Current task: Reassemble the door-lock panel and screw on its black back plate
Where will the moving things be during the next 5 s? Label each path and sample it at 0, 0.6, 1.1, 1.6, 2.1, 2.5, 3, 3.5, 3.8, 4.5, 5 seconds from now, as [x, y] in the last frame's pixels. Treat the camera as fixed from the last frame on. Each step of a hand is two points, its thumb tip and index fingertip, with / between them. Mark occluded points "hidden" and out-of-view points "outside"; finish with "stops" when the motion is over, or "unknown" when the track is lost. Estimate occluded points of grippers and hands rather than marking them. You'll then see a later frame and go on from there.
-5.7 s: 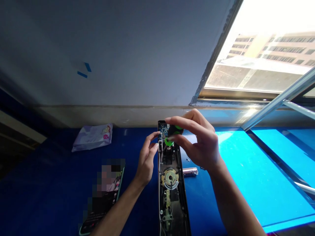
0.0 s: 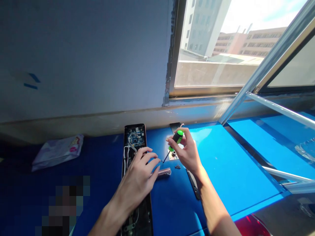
green and black screwdriver: [175, 141] [185, 137] [181, 135] [167, 137] [167, 142] [161, 146] [139, 146] [132, 152] [135, 151] [118, 155] [126, 159]
tiny black screw: [163, 162] [163, 160] [145, 168] [136, 170] [134, 176] [130, 182] [118, 177] [120, 172] [116, 176] [104, 187] [106, 183]
left hand: [158, 164]/[162, 162] [159, 167]/[162, 162] [150, 166]/[154, 166] [141, 170]/[145, 168] [144, 174]/[142, 178] [142, 178]/[140, 182] [142, 172]/[141, 164] [141, 172]/[142, 160] [137, 171]/[138, 157] [136, 172]/[135, 154] [136, 171]/[135, 155]
right hand: [167, 140]/[175, 135] [177, 133]/[188, 128] [179, 130]/[188, 124] [163, 132]/[174, 125] [162, 137]/[173, 128] [152, 142]/[167, 126] [136, 158]/[135, 127] [131, 160]/[119, 140] [129, 159]/[119, 138] [128, 152]/[102, 144] [131, 163]/[115, 149]

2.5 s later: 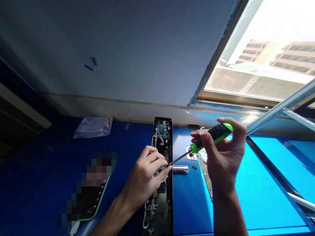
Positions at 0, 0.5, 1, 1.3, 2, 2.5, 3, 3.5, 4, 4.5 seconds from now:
green and black screwdriver: [208, 140] [189, 135] [179, 139] [182, 139] [175, 137] [182, 143] [180, 139] [181, 138] [179, 140] [178, 144]
tiny black screw: [168, 165] [167, 157] [167, 153] [165, 155] [162, 161] [163, 159] stops
left hand: [170, 166]/[169, 169] [169, 161]/[169, 153] [167, 160]/[167, 150] [163, 159]/[165, 147] [161, 159]/[163, 144] stops
right hand: [198, 133]/[217, 123] [179, 145]/[194, 116] [171, 146]/[175, 125] [169, 145]/[176, 123] [178, 137]/[171, 124] [179, 148]/[181, 132] [188, 137]/[179, 124] [189, 137]/[178, 123] [180, 145]/[175, 130] [172, 150]/[171, 131]

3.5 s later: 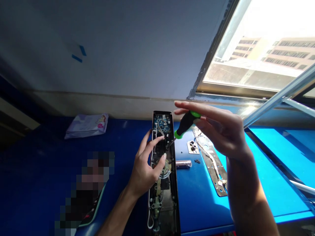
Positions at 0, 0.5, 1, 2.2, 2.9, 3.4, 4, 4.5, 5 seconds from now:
green and black screwdriver: [186, 125] [184, 127] [183, 131] [181, 128] [185, 130] [195, 131] [205, 122] [207, 118] [201, 123]
tiny black screw: [182, 153] [182, 153] [182, 153] [182, 153] [182, 153] [182, 153] [200, 157] [169, 155] [167, 158]
left hand: [162, 154]/[163, 139] [162, 154]/[163, 139] [161, 154]/[162, 138] [161, 154]/[162, 138] [161, 153]/[162, 139] [161, 154]/[163, 142] [161, 153]/[162, 143] [165, 158]/[165, 152] [166, 157]/[165, 156]
right hand: [194, 124]/[182, 105] [184, 134]/[180, 113] [176, 139]/[175, 117] [180, 138]/[171, 117] [180, 140]/[174, 124] [191, 137]/[189, 130] [198, 123]/[199, 106] [198, 120]/[216, 98] [191, 127]/[206, 103]

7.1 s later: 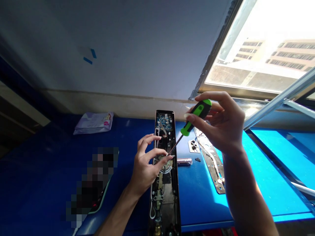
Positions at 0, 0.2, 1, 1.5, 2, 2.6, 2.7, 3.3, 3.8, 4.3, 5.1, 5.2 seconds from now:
green and black screwdriver: [194, 119] [197, 118] [193, 117] [192, 114] [176, 122] [167, 127] [164, 123] [164, 125] [170, 126] [174, 124] stops
tiny black screw: [167, 155] [167, 154] [167, 154] [166, 144] [155, 144] hidden hidden hidden hidden hidden hidden hidden
left hand: [169, 155]/[166, 156] [169, 155]/[166, 156] [168, 154]/[166, 156] [153, 159]/[145, 140] [155, 153]/[149, 135] [160, 154]/[161, 140] [159, 154]/[160, 140] [159, 154]/[160, 139] [159, 155]/[160, 140] [160, 154]/[160, 140] [163, 155]/[161, 133] [161, 153]/[161, 131]
right hand: [184, 121]/[195, 103] [187, 118]/[200, 101] [186, 129]/[191, 98] [183, 126]/[193, 92] [172, 133]/[171, 108] [162, 139]/[159, 110] [165, 132]/[158, 102] [173, 126]/[161, 109] [168, 130]/[166, 113] [174, 122]/[169, 109] [175, 122]/[167, 108] [174, 123]/[169, 112]

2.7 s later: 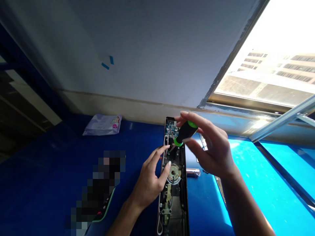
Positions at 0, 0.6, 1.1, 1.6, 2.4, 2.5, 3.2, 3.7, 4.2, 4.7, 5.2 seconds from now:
green and black screwdriver: [185, 134] [188, 138] [194, 139] [196, 138] [195, 140] [196, 141] [192, 136] [197, 133] [195, 140] [192, 144] [192, 138]
left hand: [168, 163]/[169, 147] [169, 163]/[170, 147] [169, 163]/[169, 148] [169, 162]/[170, 148] [173, 164]/[172, 141] [171, 162]/[172, 139] [159, 167]/[168, 149] [165, 164]/[177, 146] [166, 158]/[168, 138] [167, 162]/[169, 141] [168, 162]/[169, 143]
right hand: [183, 143]/[182, 114] [193, 138]/[187, 121] [188, 142]/[189, 125] [192, 133]/[190, 120] [194, 133]/[188, 119] [193, 135]/[189, 123] [198, 132]/[190, 117] [196, 132]/[191, 116] [191, 139]/[184, 125] [183, 146]/[183, 127] [191, 139]/[188, 119]

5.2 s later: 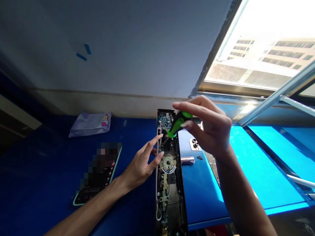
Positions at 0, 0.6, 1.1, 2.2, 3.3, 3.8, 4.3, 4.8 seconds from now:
green and black screwdriver: [177, 125] [175, 119] [170, 121] [209, 117] [198, 172] [200, 175] stops
small black lock part: [195, 145] [195, 145] [195, 145] [195, 145] [195, 145] [195, 145] [197, 143] [181, 158]
left hand: [162, 154]/[162, 136] [162, 154]/[161, 138] [163, 156]/[161, 141] [164, 155]/[158, 135] [175, 156]/[180, 154] [194, 160]/[193, 161] [186, 158]/[193, 156] [155, 162]/[163, 152]
right hand: [179, 127]/[174, 106] [180, 126]/[171, 104] [169, 135]/[163, 114] [197, 122]/[209, 102] [191, 172]/[195, 174] [204, 150]/[201, 148] [198, 142]/[196, 142] [184, 160]/[184, 156]

